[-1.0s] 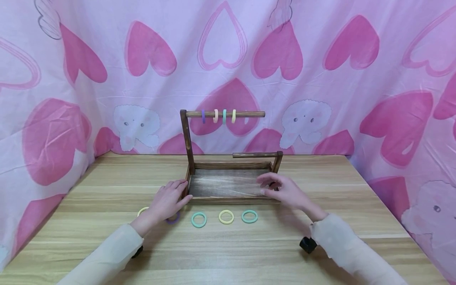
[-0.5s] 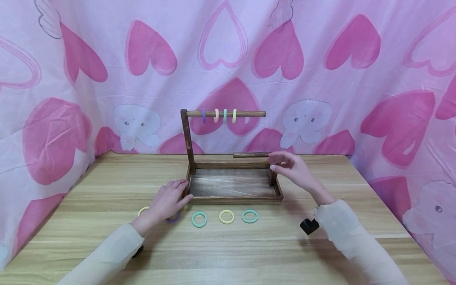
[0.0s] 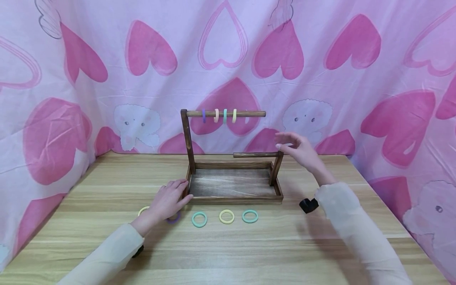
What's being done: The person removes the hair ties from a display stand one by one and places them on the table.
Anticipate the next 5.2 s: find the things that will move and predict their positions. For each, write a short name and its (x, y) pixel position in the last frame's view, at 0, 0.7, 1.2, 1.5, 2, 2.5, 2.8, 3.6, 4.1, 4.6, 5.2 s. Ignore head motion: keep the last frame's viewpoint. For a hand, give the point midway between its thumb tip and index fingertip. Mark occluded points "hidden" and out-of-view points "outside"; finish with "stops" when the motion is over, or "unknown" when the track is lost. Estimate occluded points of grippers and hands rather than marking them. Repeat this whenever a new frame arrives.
yellow hair tie: (234, 116) (234, 116) (234, 116) (234, 116) (234, 116) (234, 116) (234, 116) (240, 115) (249, 115) (257, 115) (270, 114)
right hand: (278, 140) (277, 118) (266, 107) (256, 104) (242, 108) (233, 112) (232, 113) (237, 116) (246, 115) (254, 114) (267, 114)

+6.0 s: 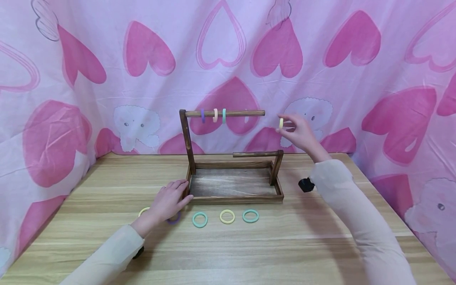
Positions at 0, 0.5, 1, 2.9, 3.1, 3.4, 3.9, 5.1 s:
yellow hair tie: (281, 123) (285, 130) (291, 137) (295, 175) (292, 179) (287, 186) (279, 198) (274, 213)
right hand: (279, 122) (284, 129) (291, 134) (294, 176) (292, 181) (287, 188) (279, 200) (273, 217)

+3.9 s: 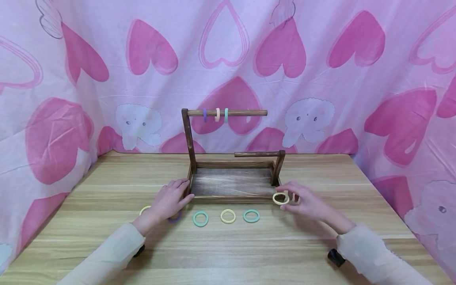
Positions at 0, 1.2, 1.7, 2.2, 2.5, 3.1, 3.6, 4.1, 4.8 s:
yellow hair tie: (281, 199) (275, 214) stops
right hand: (280, 201) (274, 217) (273, 218) (275, 207) (278, 193) (292, 163) (296, 142) (291, 132) (282, 112)

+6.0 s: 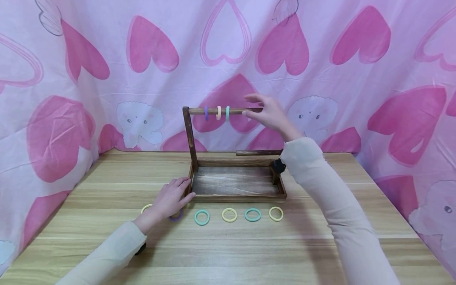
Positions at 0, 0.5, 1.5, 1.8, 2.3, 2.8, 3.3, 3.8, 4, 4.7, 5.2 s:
mint green hair tie: (228, 113) (228, 113) (228, 114) (227, 114) (231, 111) (245, 111) (255, 111) (260, 110) (263, 110) (271, 112) (279, 116)
right hand: (243, 105) (232, 108) (225, 112) (225, 112) (228, 111) (242, 111) (251, 111) (257, 111) (259, 111) (268, 111) (277, 115)

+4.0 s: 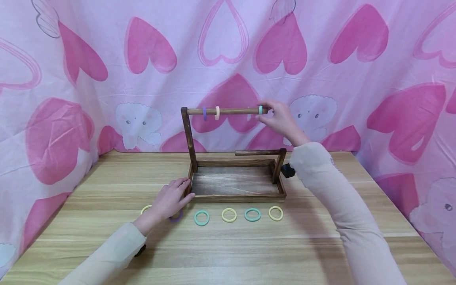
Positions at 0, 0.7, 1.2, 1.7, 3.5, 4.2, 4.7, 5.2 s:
mint green hair tie: (261, 110) (270, 111) (277, 116) (280, 124) (301, 150) (305, 168) (306, 181) (304, 194)
right hand: (257, 110) (267, 110) (275, 115) (277, 122) (299, 149) (303, 168) (304, 181) (302, 195)

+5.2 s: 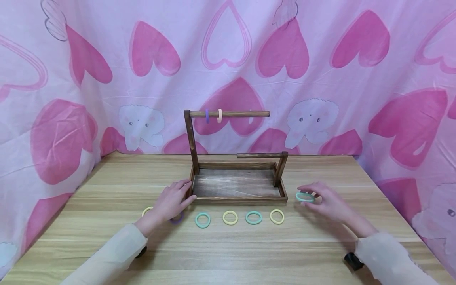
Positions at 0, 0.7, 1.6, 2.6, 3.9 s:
mint green hair tie: (306, 197) (300, 209) (298, 213) stops
right hand: (303, 198) (297, 210) (296, 211) (306, 169) (296, 132)

